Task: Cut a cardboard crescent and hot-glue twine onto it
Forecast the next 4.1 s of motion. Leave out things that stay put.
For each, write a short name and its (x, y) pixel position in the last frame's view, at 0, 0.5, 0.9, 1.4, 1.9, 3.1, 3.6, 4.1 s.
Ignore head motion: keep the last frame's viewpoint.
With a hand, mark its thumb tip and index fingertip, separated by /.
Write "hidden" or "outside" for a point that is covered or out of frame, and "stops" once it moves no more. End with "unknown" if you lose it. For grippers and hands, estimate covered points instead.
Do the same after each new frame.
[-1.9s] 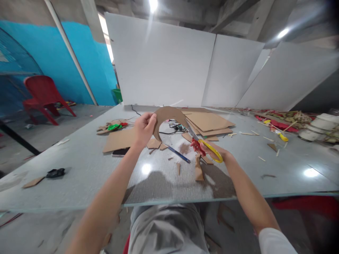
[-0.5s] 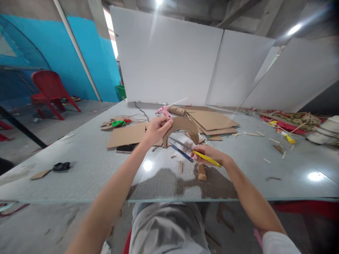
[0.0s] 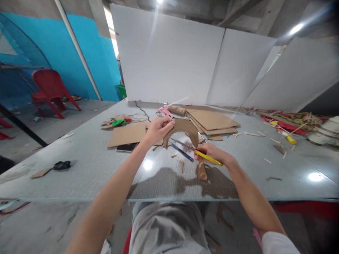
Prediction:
cardboard crescent: (182, 125) (182, 125) (181, 122) (177, 108) (192, 123) (196, 129) (178, 115) (178, 110)
red and yellow scissors: (195, 151) (196, 151) (195, 150) (195, 150) (210, 140) (200, 146) (199, 150) hidden
left hand: (174, 122)/(168, 130) (175, 122)/(169, 130) (173, 121)/(169, 129) (160, 110)/(162, 118) (180, 123)/(176, 133) (187, 128)/(184, 139) (174, 117)/(173, 128) (164, 113)/(165, 125)
right hand: (193, 158)/(199, 160) (194, 158)/(200, 161) (192, 157)/(199, 160) (191, 155)/(198, 158) (191, 144)/(198, 146) (190, 150)/(194, 149) (185, 152)/(193, 151) unknown

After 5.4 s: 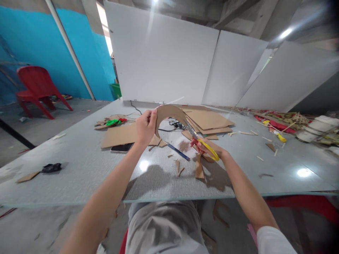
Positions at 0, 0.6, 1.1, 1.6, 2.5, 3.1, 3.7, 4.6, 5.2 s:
cardboard crescent: (169, 111) (170, 111) (170, 111) (171, 111) (172, 112) (172, 112) (173, 113) (169, 126) (168, 126)
red and yellow scissors: (199, 140) (198, 140) (198, 140) (199, 140) (199, 139) (199, 139) (201, 140) (194, 146) (195, 146)
left hand: (156, 109)/(155, 120) (156, 110)/(155, 121) (157, 110)/(156, 121) (157, 110)/(155, 122) (159, 111)/(158, 121) (159, 111)/(157, 121) (158, 112)/(155, 122) (169, 123)/(170, 124) (170, 123)/(170, 124)
right hand: (196, 144)/(191, 147) (195, 144)/(191, 147) (196, 143)/(190, 145) (194, 142)/(195, 146) (199, 143)/(193, 145) (194, 142)/(197, 146) (194, 142)/(198, 147) (190, 148)/(194, 153) (190, 149)/(197, 153)

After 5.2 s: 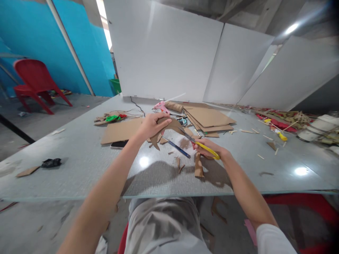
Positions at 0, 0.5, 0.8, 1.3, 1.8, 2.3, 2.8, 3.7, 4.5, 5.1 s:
cardboard crescent: (169, 123) (151, 106) (153, 117) (159, 132) (157, 141) (160, 143) (161, 142) (161, 142) (166, 142) (164, 140)
red and yellow scissors: (198, 144) (205, 140) (205, 143) stops
blue pen: (179, 149) (179, 149) (179, 149) (181, 149) (185, 131) (182, 135) (183, 136) (175, 138) (181, 139) (177, 144)
left hand: (171, 120)/(171, 120) (148, 104)/(150, 105) (153, 112)/(151, 114) (158, 130)/(155, 128) (156, 137)/(150, 138) (162, 138)/(156, 144) (163, 138)/(156, 145) (159, 136)/(157, 142) (163, 138)/(160, 142) (163, 134)/(160, 138)
right hand: (191, 147)/(198, 150) (200, 145)/(203, 144) (205, 150)/(207, 149) (179, 145)/(184, 144) (186, 133)/(186, 132) (182, 138)/(178, 135) (184, 140)/(179, 136) (177, 143)/(171, 137) (173, 135)/(172, 134) (170, 137)/(170, 139)

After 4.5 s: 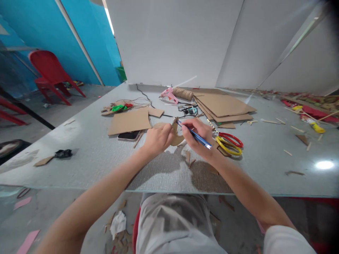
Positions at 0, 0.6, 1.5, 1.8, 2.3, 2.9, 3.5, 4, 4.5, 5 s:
blue pen: (195, 135) (190, 140) (188, 143) (189, 141) (188, 141) (187, 143) (185, 142) (186, 143) (185, 142) (185, 145)
left hand: (172, 130)/(169, 134) (172, 125)/(168, 129) (172, 126)/(169, 128) (174, 127)/(170, 128) (170, 123)/(169, 126) stops
right hand: (183, 127)/(182, 126) (180, 130)/(180, 131) (181, 132)/(178, 134) (180, 131)/(178, 134) (179, 132)/(177, 133) (178, 133)/(177, 134) (177, 132)/(175, 133) (177, 134)/(176, 135) stops

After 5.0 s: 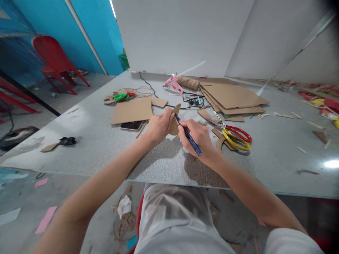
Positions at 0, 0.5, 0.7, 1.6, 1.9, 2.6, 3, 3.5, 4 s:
right hand: (181, 127)/(179, 127) (181, 126)/(178, 127) (181, 126)/(179, 127) (182, 128)/(180, 130) (182, 127)/(178, 128) (182, 132)/(180, 135) (182, 130)/(179, 132) (182, 129)/(179, 127) (183, 130)/(180, 129)

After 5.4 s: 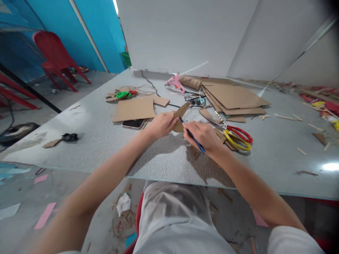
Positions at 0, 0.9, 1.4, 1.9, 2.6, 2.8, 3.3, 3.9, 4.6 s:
right hand: (187, 129)/(184, 130) (186, 129)/(185, 133) (186, 130)/(186, 134) (186, 131)/(187, 136) (186, 131)/(186, 134) (188, 133)/(188, 136) (186, 133)/(188, 136) (189, 134)/(189, 137) (190, 127)/(185, 124)

